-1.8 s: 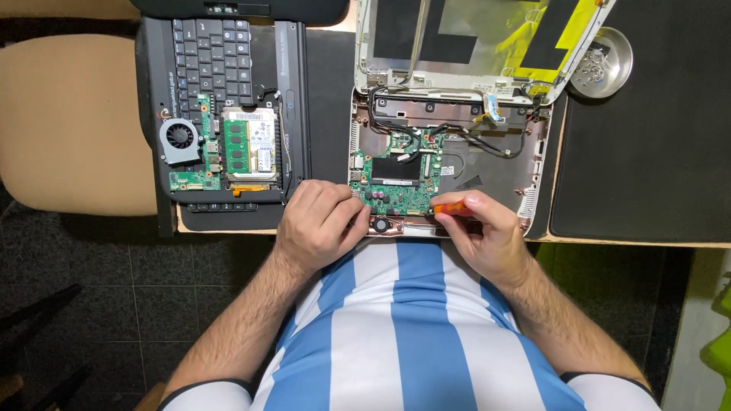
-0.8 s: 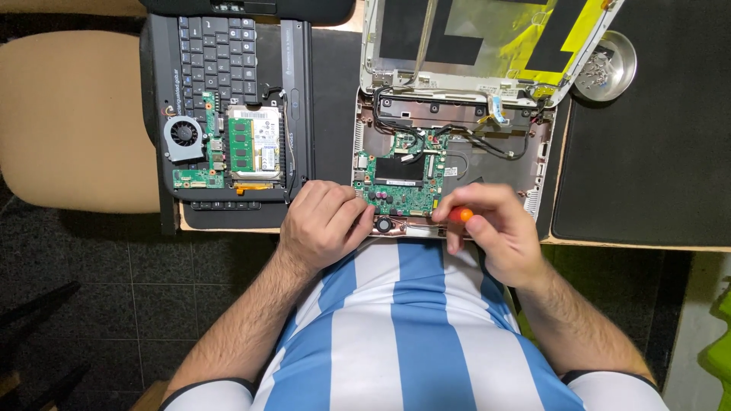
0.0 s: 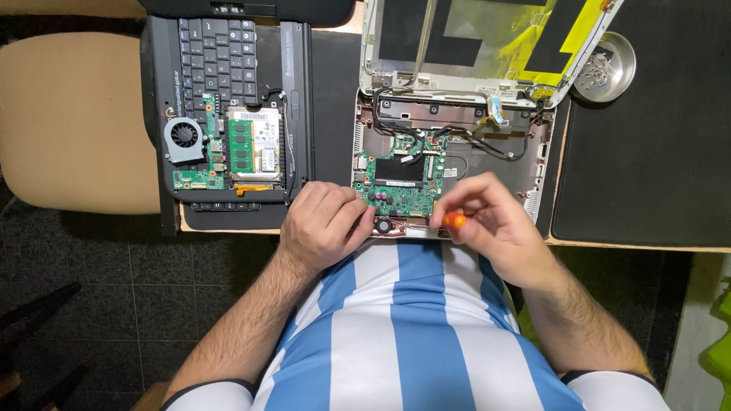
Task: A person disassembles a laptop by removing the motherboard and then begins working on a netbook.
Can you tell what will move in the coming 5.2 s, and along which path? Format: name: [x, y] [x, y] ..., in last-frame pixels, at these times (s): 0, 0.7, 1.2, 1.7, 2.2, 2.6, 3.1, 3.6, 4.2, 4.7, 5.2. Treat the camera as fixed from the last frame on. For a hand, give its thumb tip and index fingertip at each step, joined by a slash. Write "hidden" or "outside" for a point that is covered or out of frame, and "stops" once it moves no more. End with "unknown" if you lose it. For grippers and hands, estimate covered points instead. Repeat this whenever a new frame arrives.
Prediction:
orange-red screwdriver: [453, 220] [451, 217] [473, 207] [674, 108] [703, 79] [488, 176] [385, 210] [384, 211] [377, 219] stops
left hand: [371, 203]/[362, 209] [374, 204]/[363, 211] [380, 210]/[363, 211] [381, 211]/[365, 209] [364, 202]/[366, 198] [356, 215]/[357, 212] [358, 222]/[355, 220] stops
right hand: [459, 222]/[444, 196] [447, 231]/[443, 195] [481, 216]/[461, 192] [638, 91]/[662, 88] [681, 68]/[689, 70] [455, 191]/[485, 154] [374, 211]/[379, 196] [374, 213]/[377, 201] [359, 227]/[366, 211] [369, 241]/[366, 198] [366, 237]/[367, 208]

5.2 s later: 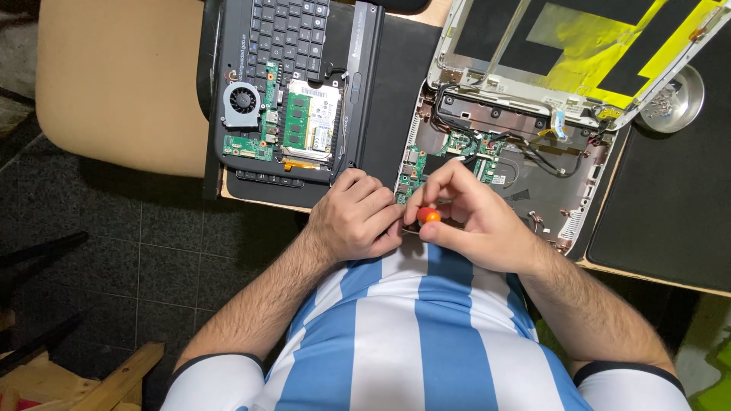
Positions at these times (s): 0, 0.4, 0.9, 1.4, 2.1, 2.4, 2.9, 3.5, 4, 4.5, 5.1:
orange-red screwdriver: [427, 216] [425, 209] [430, 208] [426, 200] [423, 201] [421, 197] [448, 191] [497, 185] outside outside [510, 226]
green motherboard: [450, 160] [450, 160] [450, 160] [450, 160] [450, 160] [450, 160] [450, 160] [450, 160] [450, 160] [450, 160] [460, 176]
left hand: [402, 215]/[397, 214] [403, 216]/[394, 214] [399, 215]/[395, 214] [403, 211]/[395, 212] [404, 210]/[396, 212] [403, 210]/[390, 216] [401, 210]/[398, 212] [403, 212]/[402, 211] [405, 210]/[406, 209] [437, 208]/[444, 168] [437, 218]/[447, 169]
right hand: [415, 230]/[418, 202] [418, 228]/[416, 194] [419, 219]/[415, 205] [437, 195]/[410, 202] [437, 193]/[405, 197] [419, 202]/[399, 187] [452, 197]/[423, 181] [528, 189]/[490, 168] outside outside/[717, 154] [497, 237]/[503, 237]

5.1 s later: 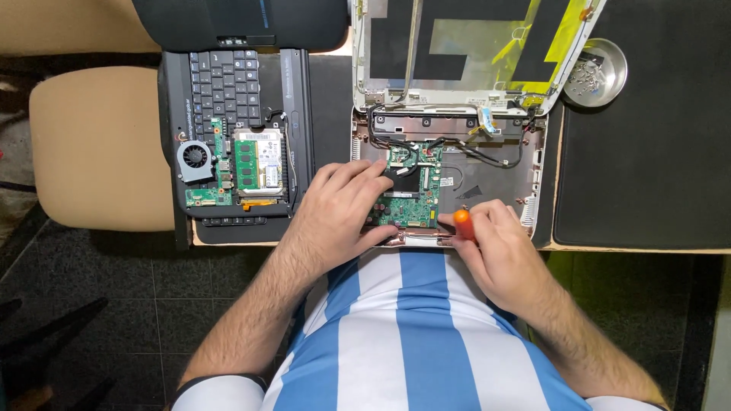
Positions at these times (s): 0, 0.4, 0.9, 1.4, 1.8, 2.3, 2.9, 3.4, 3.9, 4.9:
orange-red screwdriver: [463, 225] [486, 206] [502, 205] [504, 205] [505, 192] [502, 177] [505, 160] [490, 173] [501, 187] [304, 58]
green motherboard: [403, 186] [403, 187] [401, 195] [398, 205] [395, 203] [393, 204] [393, 208] [384, 235] [415, 198] [251, 119]
left hand: [394, 229]/[388, 183] [401, 226]/[391, 185] [398, 234]/[385, 188] [405, 246]/[380, 190] [404, 248]/[380, 188] [402, 247]/[380, 189] [399, 252]/[378, 194] [384, 284]/[367, 221] [422, 248]/[389, 204] [234, 157]/[222, 128]
right hand: [451, 237]/[460, 236] [471, 221]/[470, 232] [481, 222]/[478, 237] [483, 220]/[479, 233] [493, 207]/[484, 225] [495, 195]/[484, 215] [490, 180]/[487, 203] [480, 187]/[485, 205] [461, 227]/[492, 215] [308, 131]/[334, 102]

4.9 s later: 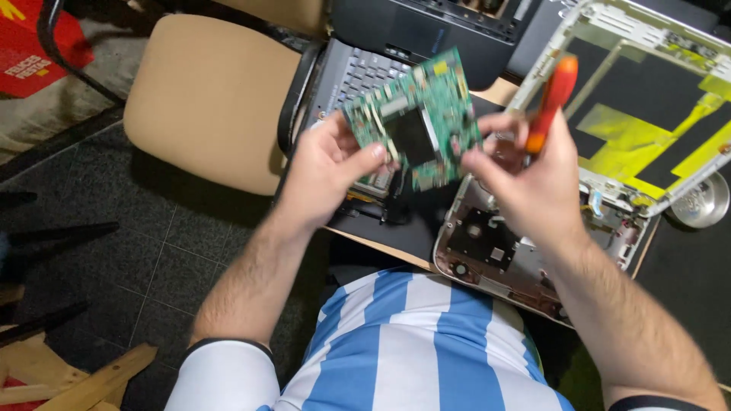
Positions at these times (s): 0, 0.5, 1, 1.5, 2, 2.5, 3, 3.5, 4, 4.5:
orange-red screwdriver: [552, 105] [459, 39] [479, 64] [487, 75] [644, 212] [673, 267] [701, 255] stops
green motherboard: [412, 126] [378, 63] [400, 67] [402, 71] stops
white laptop with orange star sticker: [577, 200] [577, 200] [577, 200] [577, 200] [577, 200] [577, 200] [577, 200] [597, 191] [609, 193] [623, 232]
left hand: [386, 153]/[381, 123] [335, 46]/[335, 22] [360, 43]/[363, 11] [356, 54]/[361, 14] [421, 190]/[426, 193] [504, 248]/[484, 248] [520, 164]/[507, 108] [588, 47]/outside [595, 76]/[590, 33] [568, 165]/[541, 166]
right hand: [465, 155]/[512, 141] [419, 93]/[442, 47] [441, 101]/[463, 98] [451, 110]/[471, 111] [636, 229]/[603, 237] [661, 279]/[673, 271] [679, 274]/[700, 261] outside outside outside

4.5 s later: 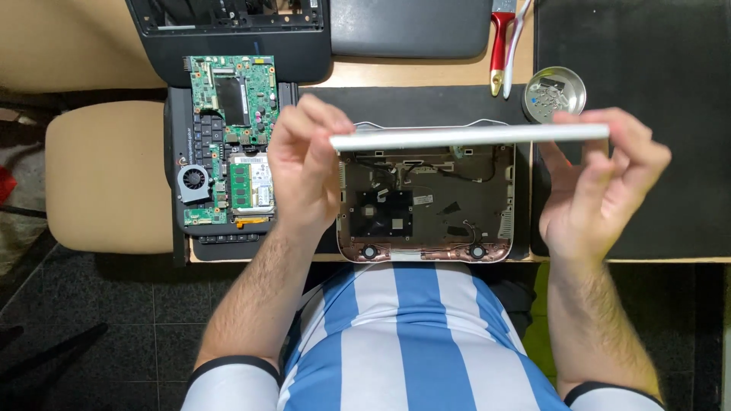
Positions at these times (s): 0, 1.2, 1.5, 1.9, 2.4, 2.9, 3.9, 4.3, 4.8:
orange-red screwdriver: [558, 155] [558, 155] [558, 155] [564, 165] [466, 165] [462, 170] [453, 180] stops
white laptop with orange star sticker: [434, 171] [417, 190] [386, 163] [369, 167] [354, 173] [365, 179] [615, 121] [640, 83] [615, 78]
round metal dish of screws: [554, 96] [554, 96] [554, 96] [554, 96] [554, 96] [530, 122] [491, 151] stops
left hand: [324, 139]/[324, 144] [367, 240]/[329, 186] [360, 213]/[328, 181] [330, 202]/[306, 178] [292, 196]/[289, 167] [301, 190]/[302, 163] [477, 190]/[478, 143] [443, 220]/[447, 205] [437, 215]/[461, 203]
right hand: [602, 158]/[616, 129] [488, 227]/[519, 181] [455, 241]/[476, 189] [555, 180]/[571, 157] [482, 168]/[497, 159] [513, 149]/[552, 97] [653, 201]/[672, 176] [666, 148]/[693, 125] [627, 158]/[717, 142]

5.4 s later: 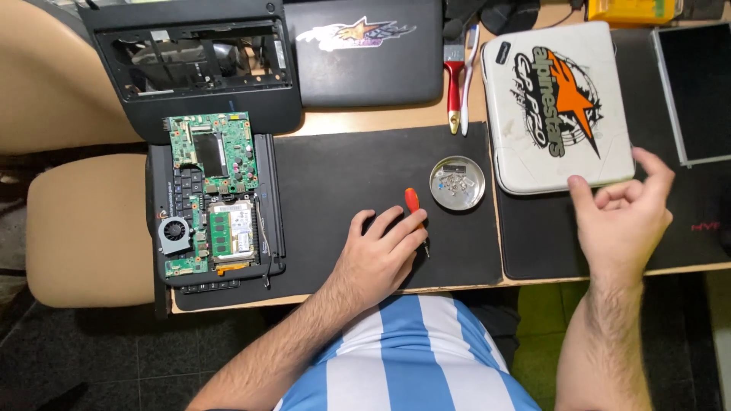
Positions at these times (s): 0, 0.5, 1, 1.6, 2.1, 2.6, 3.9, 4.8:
orange-red screwdriver: [415, 211] [418, 215] [418, 215] [418, 215] [418, 215] hidden [461, 248] [470, 208]
round metal dish of screws: [457, 184] [457, 184] [457, 184] [457, 184] [457, 184] [457, 184] [457, 184] [468, 154]
dark gray netbook with star sticker: [365, 50] [365, 50] [366, 40] [387, 37] [412, 68] [406, 164] [342, 275] [370, 241]
left hand: [409, 244]/[422, 232] [381, 167]/[363, 102] [381, 170]/[359, 98] [390, 178]/[376, 107] [353, 150]/[321, 108] [338, 192]/[332, 173] [278, 285]/[284, 262] [314, 256]/[292, 226]
right hand: [577, 179]/[633, 152] [438, 79]/[455, 60] [426, 72]/[446, 52] [449, 43]/[456, 39] [488, 64]/[482, 63] [497, 150]/[488, 141] [489, 265]/[472, 245] [468, 180]/[470, 183]

